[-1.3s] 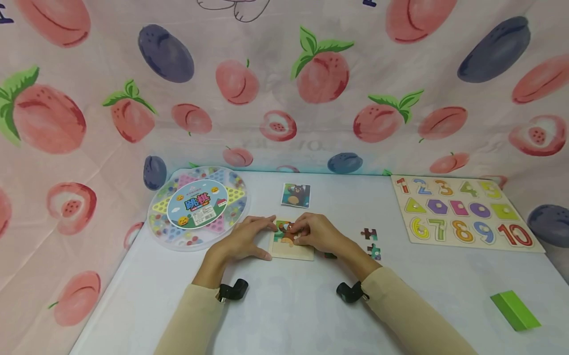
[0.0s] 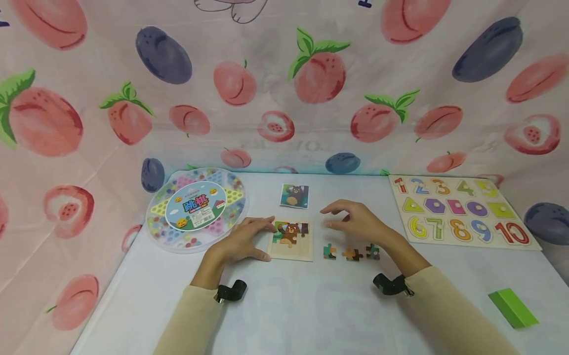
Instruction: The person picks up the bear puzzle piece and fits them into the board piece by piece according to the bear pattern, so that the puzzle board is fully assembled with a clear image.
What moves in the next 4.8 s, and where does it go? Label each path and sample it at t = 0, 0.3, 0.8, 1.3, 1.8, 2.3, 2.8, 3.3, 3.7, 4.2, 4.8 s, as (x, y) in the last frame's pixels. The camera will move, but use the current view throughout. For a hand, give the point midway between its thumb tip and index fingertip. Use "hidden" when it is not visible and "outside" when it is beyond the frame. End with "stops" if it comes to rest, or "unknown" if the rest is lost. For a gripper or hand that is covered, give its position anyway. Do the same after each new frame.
brown bear-arm jigsaw piece: (368, 234) (368, 234) (368, 234) (368, 234) (368, 234) (369, 233) (369, 232) (362, 226) (341, 225) (316, 233) (303, 236)
right hand: (325, 219) (349, 213) (368, 224) (371, 231) (371, 233) (371, 234) (370, 235) (364, 226) (344, 226) (318, 235) (302, 239)

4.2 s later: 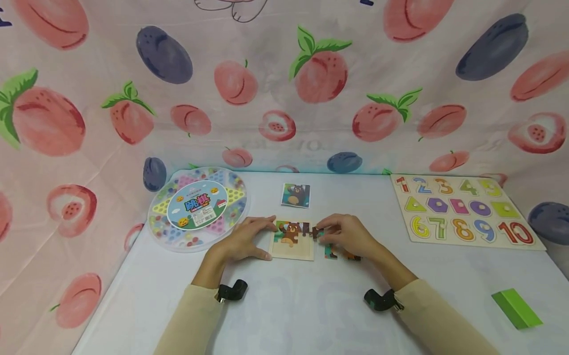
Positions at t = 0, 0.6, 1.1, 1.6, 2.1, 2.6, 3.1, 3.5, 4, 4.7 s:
brown bear-arm jigsaw piece: (317, 233) (304, 236) stops
right hand: (319, 234) (303, 238) (304, 240) (305, 240) (304, 240) (302, 239) (305, 239) (307, 237) (307, 233) (324, 230)

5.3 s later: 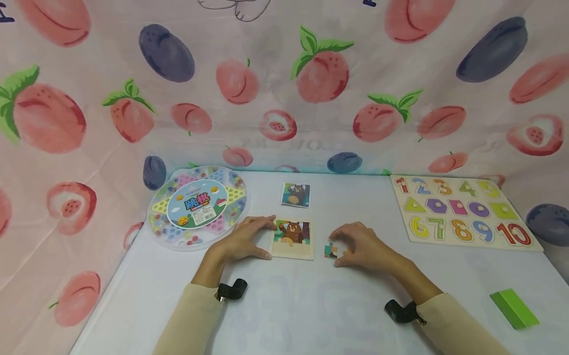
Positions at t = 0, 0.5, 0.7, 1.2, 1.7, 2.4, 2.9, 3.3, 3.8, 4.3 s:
teal and tan corner jigsaw piece: (331, 250) (331, 251) (331, 252) (331, 249) (320, 240) (295, 241) (283, 243) (280, 246) stops
right hand: (333, 250) (331, 254) (331, 254) (330, 251) (320, 242) (295, 243) (285, 243) (281, 247) stops

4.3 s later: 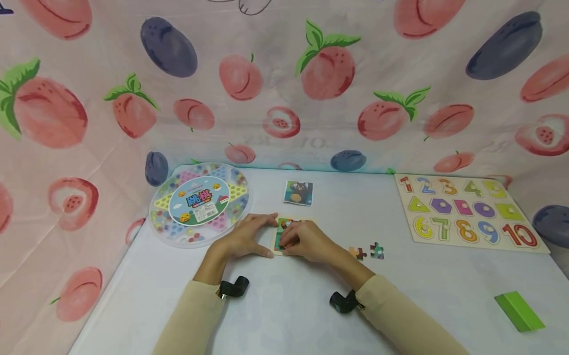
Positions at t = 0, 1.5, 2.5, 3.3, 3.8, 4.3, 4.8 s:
tan and brown bear-belly jigsaw piece: (357, 252) (357, 252) (357, 252) (357, 252) (356, 254) (356, 253) (351, 237)
right hand: (282, 248) (282, 246) (337, 233) (357, 251) (357, 252) (358, 253) (354, 241)

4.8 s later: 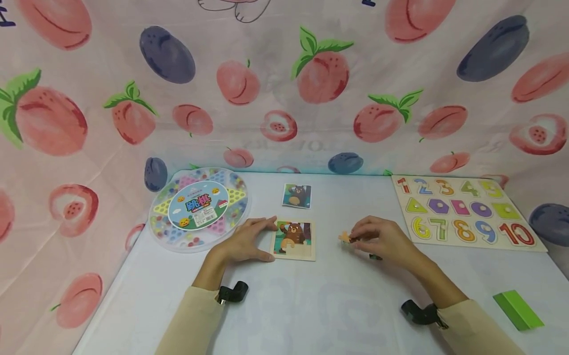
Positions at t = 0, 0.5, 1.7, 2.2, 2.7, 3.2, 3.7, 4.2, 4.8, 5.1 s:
tan and brown bear-belly jigsaw piece: (349, 238) (334, 238) (292, 245) stops
right hand: (352, 242) (338, 240) (295, 247) (292, 252) (294, 251) (296, 250) (298, 249) (298, 250) (314, 247) (338, 243)

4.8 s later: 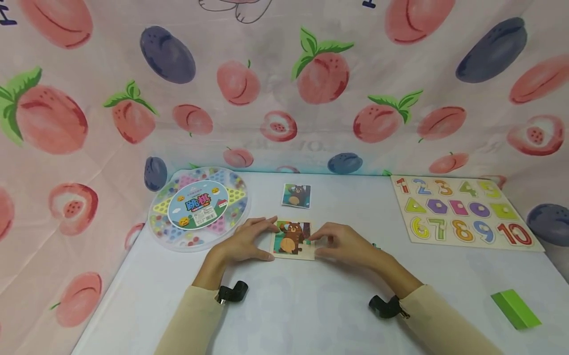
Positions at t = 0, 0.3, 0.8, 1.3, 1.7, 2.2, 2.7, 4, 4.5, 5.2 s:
teal and purple corner jigsaw piece: (374, 247) (374, 247) (374, 247) (374, 247) (375, 251) (375, 250) (368, 240) (324, 242) (309, 247) (305, 247)
right hand: (314, 247) (337, 243) (366, 243) (368, 248) (369, 248) (369, 249) (363, 241) (322, 244) (308, 248) (303, 250)

